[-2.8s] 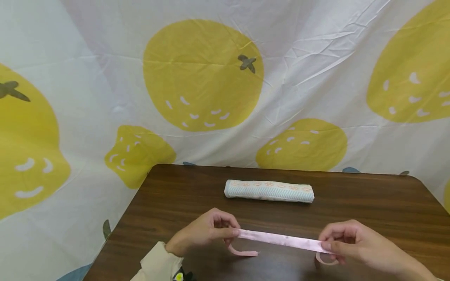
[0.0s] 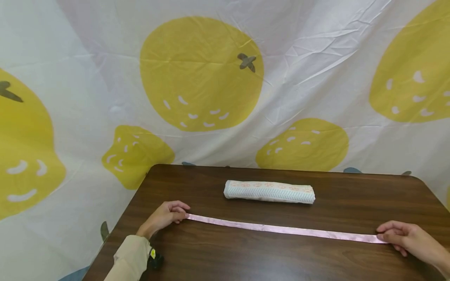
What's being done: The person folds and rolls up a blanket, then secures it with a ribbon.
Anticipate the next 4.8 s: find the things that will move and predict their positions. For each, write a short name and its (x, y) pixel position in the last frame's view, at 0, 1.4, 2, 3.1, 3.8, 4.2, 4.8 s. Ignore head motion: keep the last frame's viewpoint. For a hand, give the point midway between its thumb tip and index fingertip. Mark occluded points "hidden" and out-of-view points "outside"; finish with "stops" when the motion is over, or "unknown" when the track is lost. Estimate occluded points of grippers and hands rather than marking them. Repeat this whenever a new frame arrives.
left hand: (193, 208) (193, 205) (206, 194) (244, 186) (257, 183) stops
right hand: (372, 229) (375, 223) (352, 215) (299, 197) (290, 191) stops

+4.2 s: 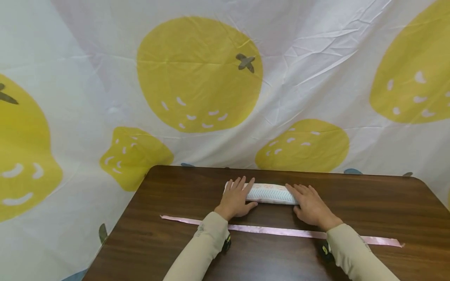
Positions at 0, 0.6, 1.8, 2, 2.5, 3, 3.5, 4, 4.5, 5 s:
rolled white patterned blanket: (270, 194) (270, 194) (266, 201) (266, 205) (265, 210) (269, 216) (275, 220) (278, 222) stops
left hand: (256, 188) (254, 187) (249, 185) (250, 186) (254, 188) (262, 192) (274, 196) (279, 195) (278, 200) (277, 203)
right hand: (289, 192) (291, 192) (283, 208) (281, 215) (277, 229) (273, 244) (273, 250) (268, 258) (265, 265) (263, 267)

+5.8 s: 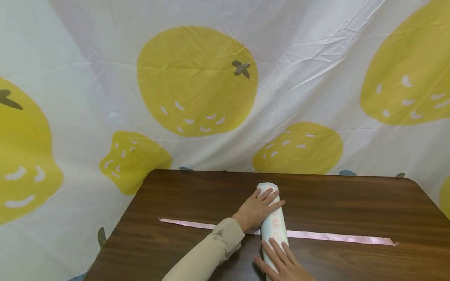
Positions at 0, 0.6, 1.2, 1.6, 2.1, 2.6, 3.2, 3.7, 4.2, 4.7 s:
pink satin ribbon: (290, 234) (290, 234) (290, 234) (290, 234) (290, 234) (259, 231) stops
left hand: (274, 205) (271, 202) (250, 198) (220, 209) (196, 215) (194, 217) (194, 216) (196, 215) (196, 210) (199, 210)
right hand: (258, 266) (261, 261) (292, 228) (321, 226) (341, 225) (348, 230) (350, 232) (350, 233) (353, 225) (357, 216)

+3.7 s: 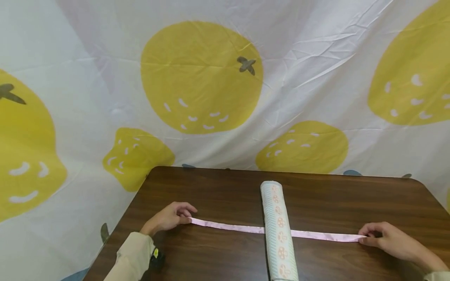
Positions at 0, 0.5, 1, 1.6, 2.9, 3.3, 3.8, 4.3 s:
pink satin ribbon: (261, 230) (261, 230) (261, 229) (261, 229) (261, 229) (261, 229) (237, 224) (284, 227)
right hand: (354, 234) (357, 225) (361, 217) (361, 202) (296, 197) (273, 204) (245, 218) (237, 232)

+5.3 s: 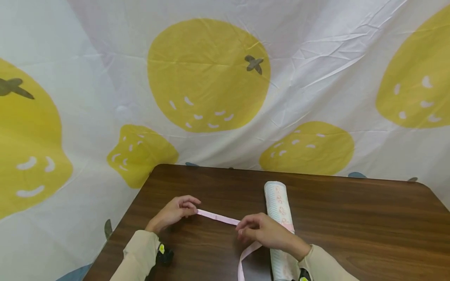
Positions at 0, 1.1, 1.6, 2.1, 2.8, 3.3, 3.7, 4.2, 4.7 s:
pink satin ribbon: (288, 227) (264, 239) (271, 233) (277, 230) (281, 227) stops
left hand: (203, 203) (232, 199) (238, 204) (249, 219) (263, 232) (260, 227) (252, 224) (246, 224) (245, 224)
right hand: (241, 227) (237, 208) (255, 210) (284, 215) (317, 219) (322, 230) (323, 235) (327, 241) (328, 242)

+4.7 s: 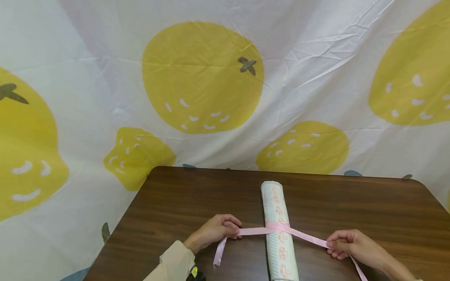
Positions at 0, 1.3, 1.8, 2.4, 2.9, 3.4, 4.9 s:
left hand: (243, 224) (262, 215) (276, 215) (278, 218) stops
right hand: (325, 240) (288, 223) (284, 223) stops

